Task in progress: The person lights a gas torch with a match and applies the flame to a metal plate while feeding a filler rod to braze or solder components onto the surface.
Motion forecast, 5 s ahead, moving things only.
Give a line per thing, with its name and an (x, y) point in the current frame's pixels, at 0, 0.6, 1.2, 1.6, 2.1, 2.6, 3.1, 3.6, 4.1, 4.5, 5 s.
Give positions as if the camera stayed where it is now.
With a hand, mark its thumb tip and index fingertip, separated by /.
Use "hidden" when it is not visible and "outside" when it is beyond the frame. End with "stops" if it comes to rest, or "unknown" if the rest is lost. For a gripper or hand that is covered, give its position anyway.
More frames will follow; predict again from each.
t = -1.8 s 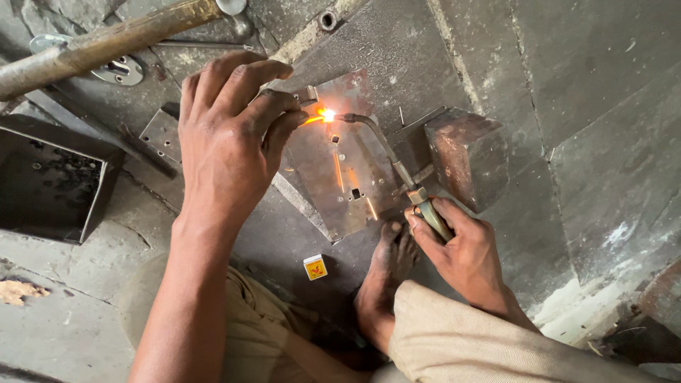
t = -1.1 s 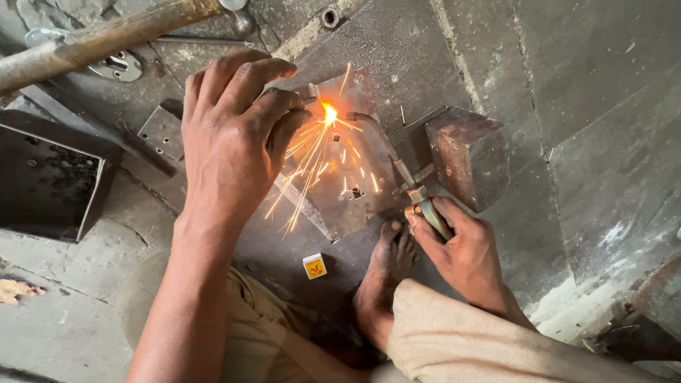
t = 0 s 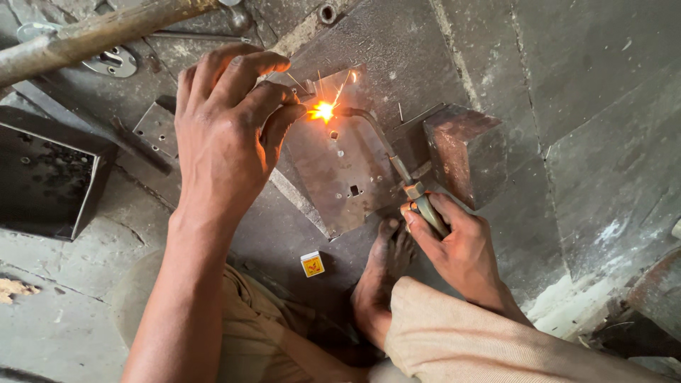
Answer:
thin metal filler rod: (309, 111) (307, 111) (305, 109) (302, 105) (307, 110) (303, 113) (299, 110) (300, 105) (298, 109) (273, 75) (271, 56)
left hand: (293, 111)/(283, 105) (293, 112)/(285, 103) (297, 109)/(286, 100) (291, 110)/(281, 104) (297, 113)/(286, 103) (297, 118)/(281, 119) (296, 121)/(281, 117) (294, 120)/(282, 113) (297, 117)/(279, 117) (245, 56)/(224, 70) (236, 71)/(237, 56)

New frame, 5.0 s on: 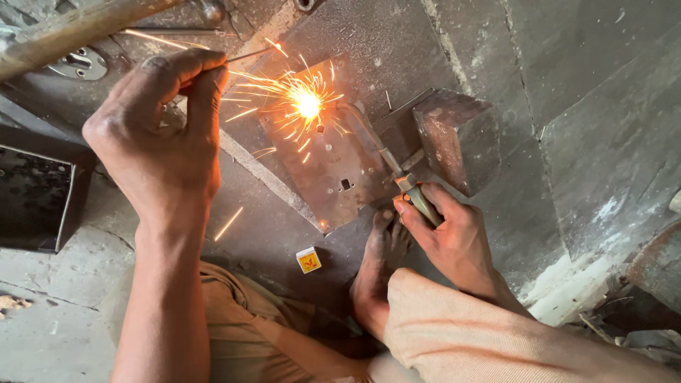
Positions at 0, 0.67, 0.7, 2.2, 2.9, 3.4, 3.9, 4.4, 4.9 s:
gas welding torch: (401, 178) (446, 187) (443, 191) (419, 203) (419, 202) (417, 201) (415, 202) (420, 196) (625, 155)
thin metal filler rod: (245, 56) hidden hidden (331, 126) (328, 130) (326, 130) (322, 133) hidden hidden
left hand: (210, 76)/(208, 60) (268, 102)/(264, 94) (279, 108)/(276, 101) (331, 136)/(322, 123) (324, 136)/(318, 122) (321, 134)/(312, 125) (315, 136)/(311, 129) (316, 136)/(305, 133) (408, 89)/(410, 85)
right hand: (401, 206)/(407, 193) (433, 227)/(436, 203) (433, 230)/(437, 207) (422, 234)/(426, 212) (420, 234)/(426, 213) (417, 233)/(424, 214) (416, 233)/(423, 221) (423, 224)/(428, 211) (588, 166)/(589, 165)

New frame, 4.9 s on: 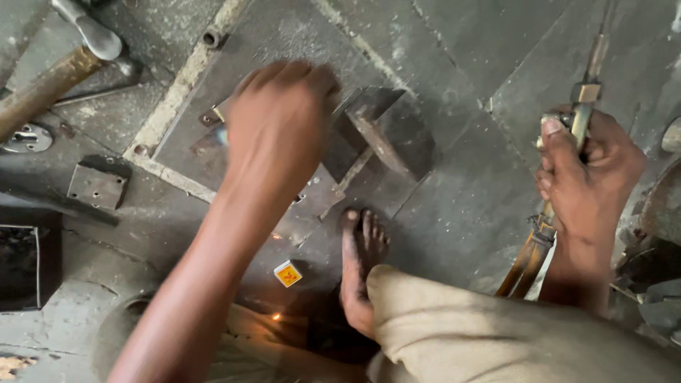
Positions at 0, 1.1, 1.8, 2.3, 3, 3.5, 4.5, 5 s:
gas welding torch: (585, 101) (476, 107) (376, 181) (373, 180) (373, 182) (375, 181) stops
left hand: (324, 98)/(326, 94) (11, 128)/outside (207, 162)/(195, 159) stops
right hand: (547, 124)/(551, 121) (460, 152)/(462, 132) (384, 217)/(387, 197) (381, 215)/(385, 195) (381, 215)/(383, 192) (382, 214)/(386, 194) (383, 208)/(388, 190) (383, 208)/(387, 188)

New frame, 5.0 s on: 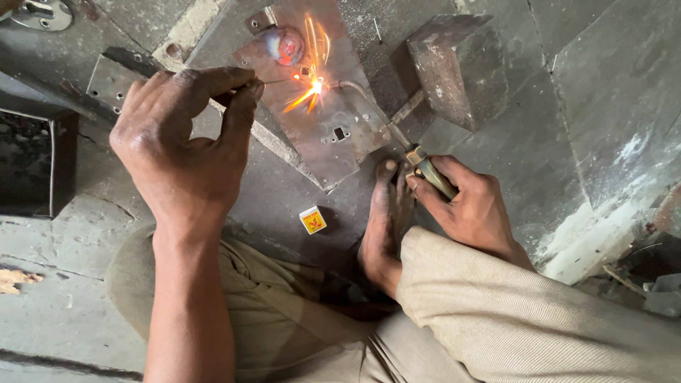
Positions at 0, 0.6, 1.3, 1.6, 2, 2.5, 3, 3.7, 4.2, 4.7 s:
left hand: (246, 92)/(241, 88) (247, 94)/(242, 85) (243, 92)/(238, 85) (231, 97)/(226, 89) (243, 106)/(243, 96) (250, 100)/(248, 96) (256, 101)/(252, 98) (254, 100)/(252, 95) stops

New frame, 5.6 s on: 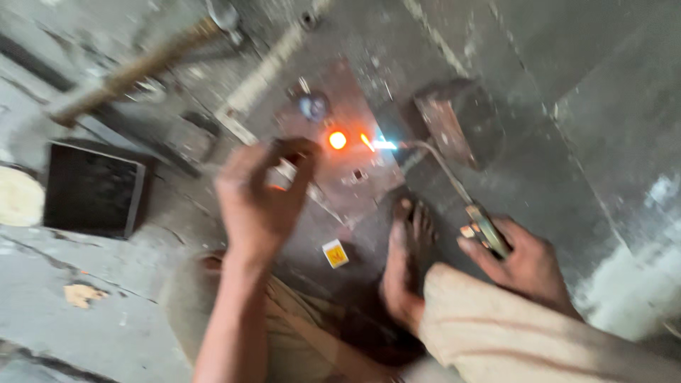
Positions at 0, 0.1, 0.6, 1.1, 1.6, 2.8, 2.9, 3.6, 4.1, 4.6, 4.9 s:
gas welding torch: (471, 206) (477, 214) (469, 216) (460, 214) (454, 211) (456, 212) (456, 209) (453, 210) stops
thin metal filler rod: (342, 154) (343, 153) (358, 148) (360, 149) (359, 145) (355, 150) (354, 151) (354, 152) (353, 154) stops
left hand: (308, 161)/(306, 146) (327, 160)/(321, 147) (346, 151)/(341, 139) (337, 151)/(335, 140) (341, 153)/(338, 141) (336, 157)/(332, 145) (336, 159)/(331, 148) (337, 160)/(333, 149) (337, 159)/(332, 151) stops
right hand: (467, 241)/(476, 227) (464, 250)/(478, 242) (461, 252)/(476, 246) (454, 250)/(475, 249) (449, 245)/(467, 240) (451, 246)/(465, 239) (450, 245)/(465, 239) (448, 244)/(460, 237) stops

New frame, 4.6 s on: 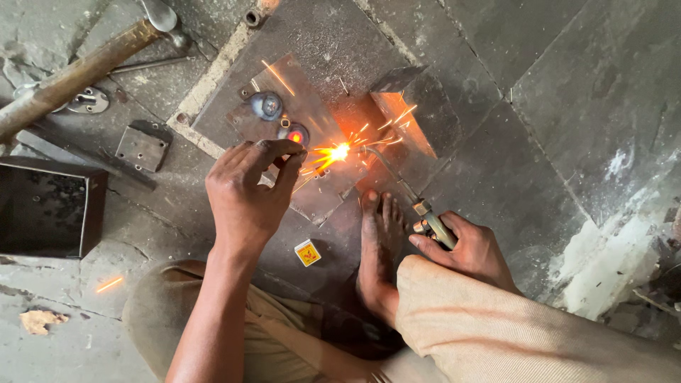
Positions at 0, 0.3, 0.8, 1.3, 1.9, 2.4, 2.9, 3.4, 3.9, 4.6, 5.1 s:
gas welding torch: (418, 203) (418, 202) (419, 202) (417, 202) (418, 201) (416, 203) (416, 204) (416, 203) (417, 204) (422, 203) (407, 213)
thin metal filler rod: (315, 150) (315, 153) (316, 151) (315, 153) (312, 155) (312, 154) (314, 156) (316, 156) (316, 157) (291, 146) (267, 177)
left hand: (300, 157)/(292, 146) (299, 156)/(294, 149) (300, 158)/(293, 147) (298, 159)/(292, 148) (294, 160)/(290, 153) (297, 160)/(290, 152) (298, 163)/(293, 154) (300, 164)/(295, 155) (298, 164)/(293, 154) (269, 148)/(267, 140) (244, 188)/(236, 180)

